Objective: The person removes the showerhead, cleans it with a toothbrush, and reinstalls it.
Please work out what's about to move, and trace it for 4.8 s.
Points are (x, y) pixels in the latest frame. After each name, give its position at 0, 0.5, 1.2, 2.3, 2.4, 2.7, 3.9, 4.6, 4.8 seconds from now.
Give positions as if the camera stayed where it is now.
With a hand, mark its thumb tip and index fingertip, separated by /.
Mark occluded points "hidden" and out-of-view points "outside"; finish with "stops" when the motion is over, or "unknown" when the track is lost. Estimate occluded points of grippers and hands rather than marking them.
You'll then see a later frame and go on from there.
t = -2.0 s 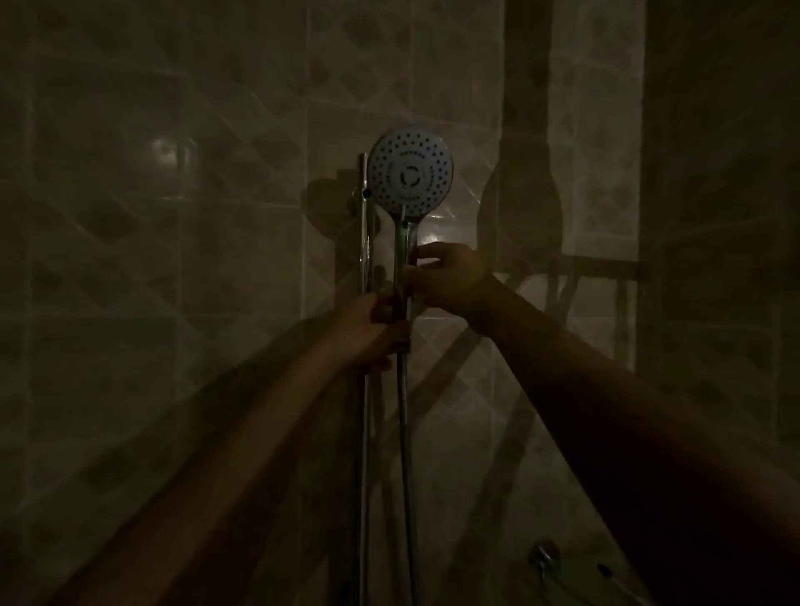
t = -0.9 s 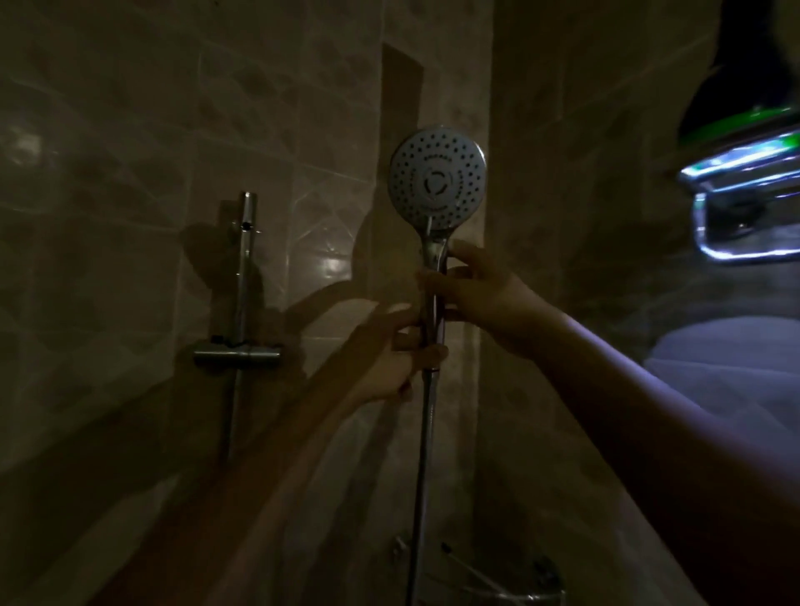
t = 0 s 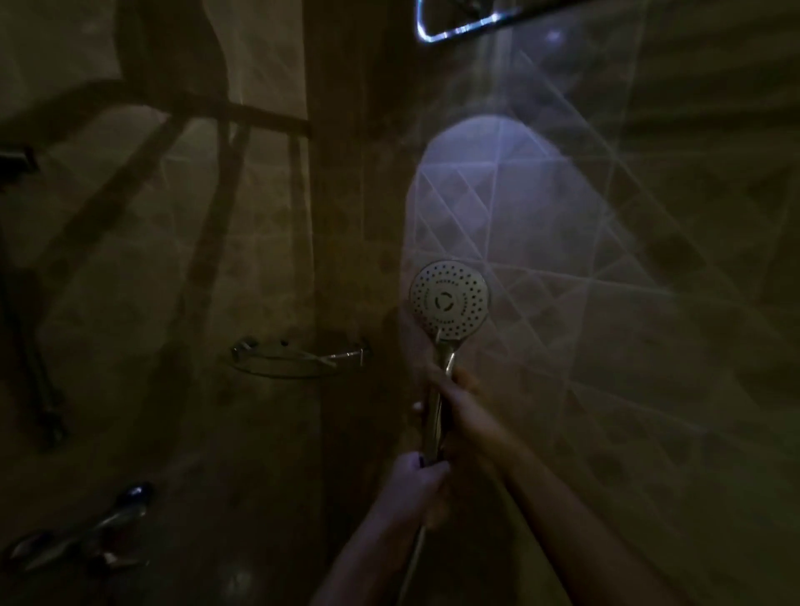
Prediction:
chrome handheld shower head: (448, 322) (466, 384) (445, 395) (444, 386) (445, 383) (463, 381) (447, 389) (453, 390) (456, 386)
metal shower hose: (414, 562) outside outside outside outside outside outside outside outside
left hand: (455, 468)/(457, 475) (462, 540)/(460, 543) (443, 535)/(437, 530) (461, 533)/(456, 533) (463, 528)/(466, 530) (470, 527)/(470, 529) (466, 530)/(465, 537) (467, 536)/(460, 534) (464, 533)/(459, 534)
right hand: (417, 369)/(415, 379) (428, 403)/(439, 435) (409, 441)/(400, 452) (436, 447)/(428, 444) (429, 438)/(431, 446) (440, 436)/(439, 436) (420, 444)/(442, 450) (430, 454)/(429, 452) (427, 447)/(432, 454)

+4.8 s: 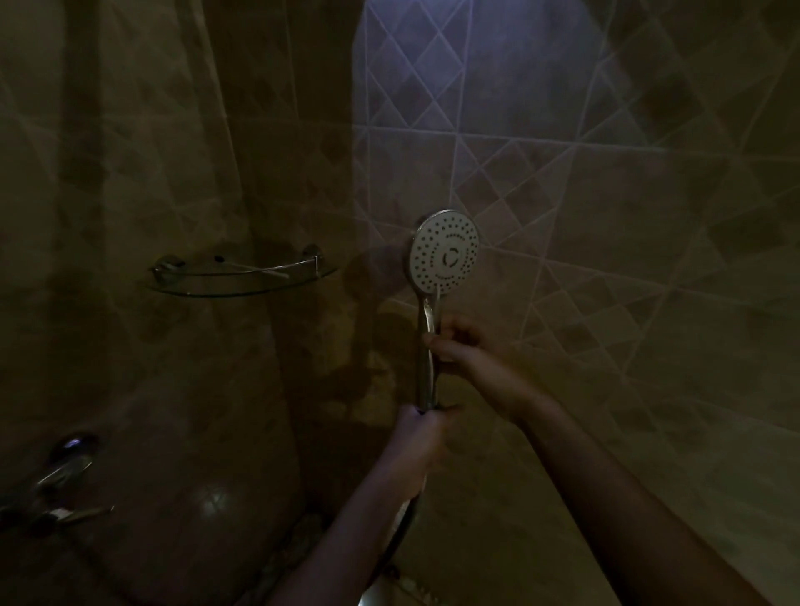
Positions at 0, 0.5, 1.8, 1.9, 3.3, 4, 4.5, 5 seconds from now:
chrome handheld shower head: (439, 275) (437, 285) (423, 279) (426, 280) (419, 287) (423, 284) (440, 283) (430, 291)
right hand: (420, 338)/(425, 345) (414, 342)/(418, 349) (421, 343)/(420, 342) (420, 339)/(417, 341) (414, 351)/(416, 347) (415, 346)/(422, 347) (410, 348)/(433, 355) (404, 355)/(413, 347)

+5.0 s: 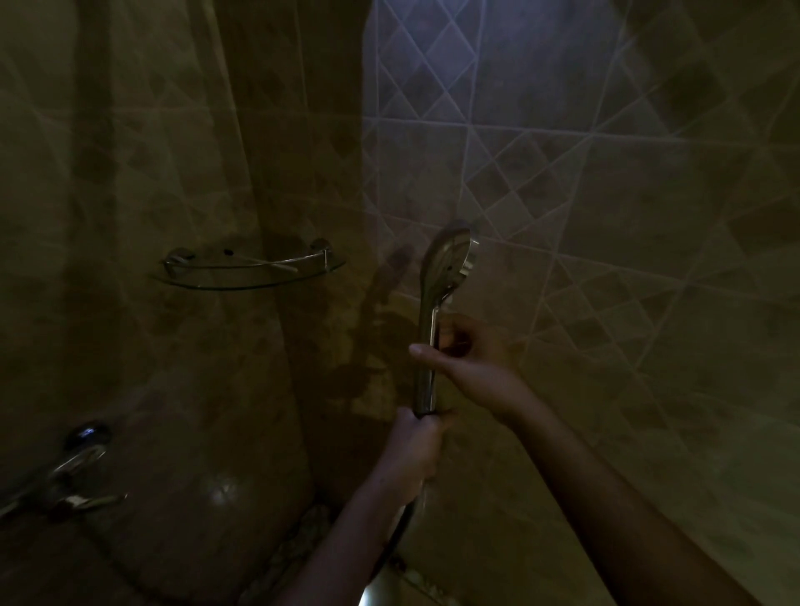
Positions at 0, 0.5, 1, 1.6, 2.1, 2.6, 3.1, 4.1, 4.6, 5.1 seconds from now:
chrome handheld shower head: (440, 285) (433, 281) (431, 278) (443, 281) (449, 282) (453, 283) (463, 361) outside outside (423, 503)
metal shower hose: (398, 535) (401, 537) (401, 537) (396, 538) (394, 529) (230, 572) (293, 546) outside outside (337, 568)
left hand: (456, 416)/(443, 415) (462, 417)/(448, 416) (460, 419)/(446, 418) (456, 418)/(441, 416) (457, 415)/(450, 412) (463, 431)/(465, 434) (450, 474)/(445, 488) outside unknown
right hand: (414, 349)/(423, 341) (414, 345)/(446, 354) (423, 333)/(425, 336) (421, 343)/(421, 342) (415, 345)/(424, 342) (454, 360)/(442, 331) (463, 399)/(463, 404) outside outside (418, 524)/(412, 525)

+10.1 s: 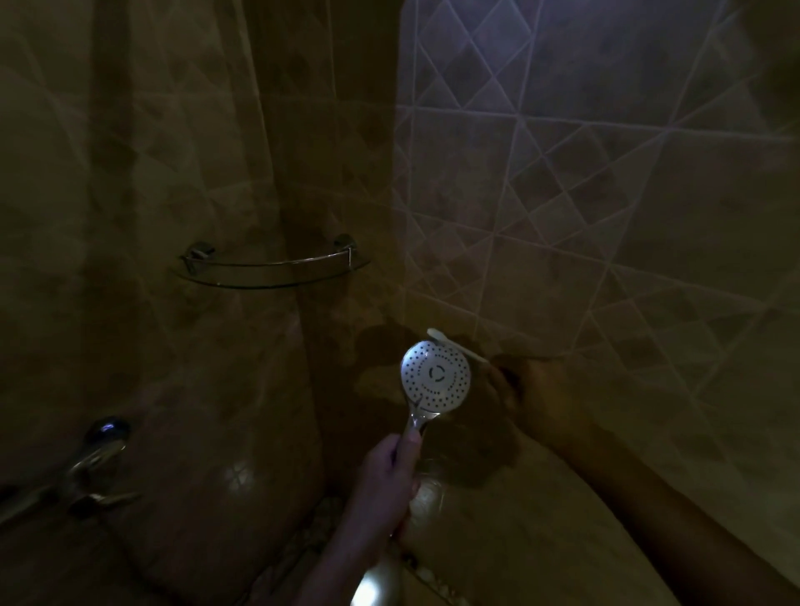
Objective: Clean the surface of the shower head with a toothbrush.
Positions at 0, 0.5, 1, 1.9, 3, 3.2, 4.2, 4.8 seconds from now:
chrome handheld shower head: (431, 395) (426, 401) (426, 414) (426, 417) (436, 417) (435, 413) stops
white toothbrush with dark bristles: (474, 356) (447, 402) (473, 372) (476, 385) (493, 388) (493, 388) (520, 383) (498, 400)
left hand: (415, 434)/(419, 464) (411, 438)/(414, 474) (410, 452)/(415, 484) (412, 458)/(419, 493) (423, 461)/(431, 495) (422, 458)/(430, 493) stops
right hand: (481, 364)/(482, 381) (462, 407)/(466, 419) (480, 384)/(482, 396) (492, 400)/(493, 414) (510, 402)/(507, 417) (512, 400)/(507, 413) (536, 399)/(531, 414) (519, 414)/(512, 427)

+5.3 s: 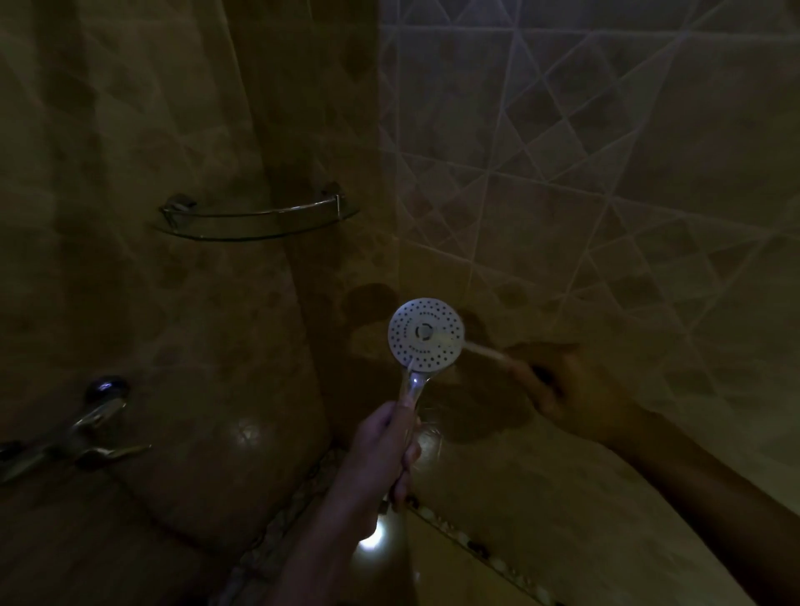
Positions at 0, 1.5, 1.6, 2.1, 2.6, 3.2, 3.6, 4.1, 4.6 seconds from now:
chrome handheld shower head: (422, 354) (422, 353) (423, 353) (421, 357) (413, 357) (389, 348) (284, 306) (173, 263) (163, 264)
white toothbrush with dark bristles: (481, 350) (487, 313) (462, 356) (483, 311) (449, 350) (430, 320) (328, 216) (248, 191) (259, 202)
left hand: (411, 397)/(423, 429) (408, 397)/(417, 429) (409, 395)/(419, 427) (406, 399)/(415, 430) (398, 399)/(405, 432) (374, 389)/(379, 420) (275, 353)/(293, 372) (168, 305)/(189, 325) (159, 305)/(176, 321)
right hand: (507, 356)/(501, 370) (500, 322)/(489, 331) (481, 354)/(479, 368) (494, 320)/(487, 331) (462, 350)/(461, 357) (440, 328)/(441, 335) (348, 221)/(355, 236) (252, 193)/(260, 196) (271, 208)/(280, 204)

